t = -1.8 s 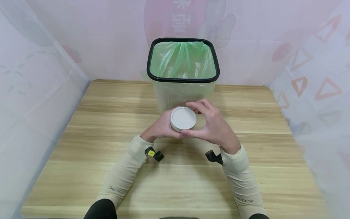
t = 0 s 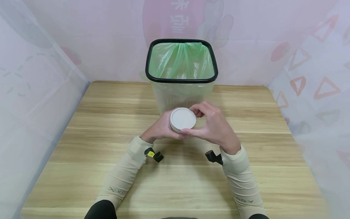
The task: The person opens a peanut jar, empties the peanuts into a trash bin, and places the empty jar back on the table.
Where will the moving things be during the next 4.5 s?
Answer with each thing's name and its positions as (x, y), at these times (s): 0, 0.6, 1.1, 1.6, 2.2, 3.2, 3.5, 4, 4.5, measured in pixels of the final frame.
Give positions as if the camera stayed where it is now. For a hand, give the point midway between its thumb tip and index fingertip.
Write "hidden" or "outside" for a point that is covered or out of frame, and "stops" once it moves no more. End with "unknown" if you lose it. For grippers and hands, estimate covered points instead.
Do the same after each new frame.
white round jar lid: (183, 119) (182, 119) (184, 119) (185, 120) (186, 120) (189, 118) (193, 118) (206, 114) (224, 107)
right hand: (182, 123) (183, 120) (181, 119) (178, 122) (179, 122) (182, 120) (185, 120) (198, 115) (216, 108)

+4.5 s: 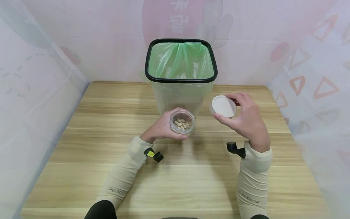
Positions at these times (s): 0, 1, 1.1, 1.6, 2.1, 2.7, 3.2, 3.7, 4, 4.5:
clear peanut jar: (182, 123) (183, 124) (183, 124) (183, 124) (183, 124) (183, 124) (183, 124) (184, 124) (180, 123) (166, 120)
white round jar lid: (223, 106) (229, 102) (228, 102) (222, 108) (219, 112) (218, 114) stops
left hand: (185, 126) (185, 127) (185, 127) (185, 127) (186, 128) (185, 128) (185, 128) (186, 128) (182, 127) (169, 124)
right hand: (215, 108) (221, 101) (221, 102) (215, 107) (213, 111) (212, 113) (211, 114) (211, 113) (211, 112) (212, 105)

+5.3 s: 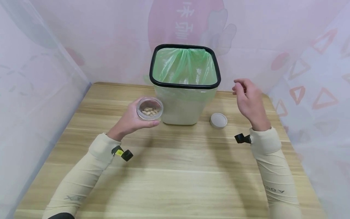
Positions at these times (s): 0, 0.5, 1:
clear peanut jar: (150, 110) (142, 97) (137, 84)
left hand: (153, 112) (146, 100) (143, 87)
right hand: (230, 82) (223, 67) (214, 69)

